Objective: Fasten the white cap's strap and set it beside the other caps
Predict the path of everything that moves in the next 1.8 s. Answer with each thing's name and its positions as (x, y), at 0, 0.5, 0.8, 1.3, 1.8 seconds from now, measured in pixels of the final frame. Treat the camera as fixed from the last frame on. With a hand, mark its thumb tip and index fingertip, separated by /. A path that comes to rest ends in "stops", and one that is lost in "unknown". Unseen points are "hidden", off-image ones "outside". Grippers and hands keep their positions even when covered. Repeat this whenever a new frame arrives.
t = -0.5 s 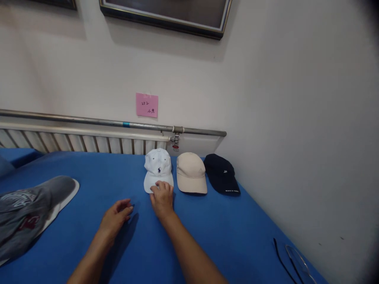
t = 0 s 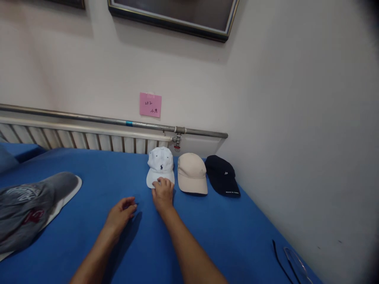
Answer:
gray cap with red emblem: (33, 207) (33, 207) (33, 207) (31, 205) (94, 189)
white cap with loose strap: (62, 204) (62, 204) (62, 204) (62, 204) (37, 240)
left hand: (138, 204)/(136, 199) (132, 201)/(131, 200) (105, 208)/(106, 202) outside (93, 216)/(100, 209)
right hand: (153, 189)/(151, 184) (149, 216)/(146, 214) (149, 219)/(145, 215) stops

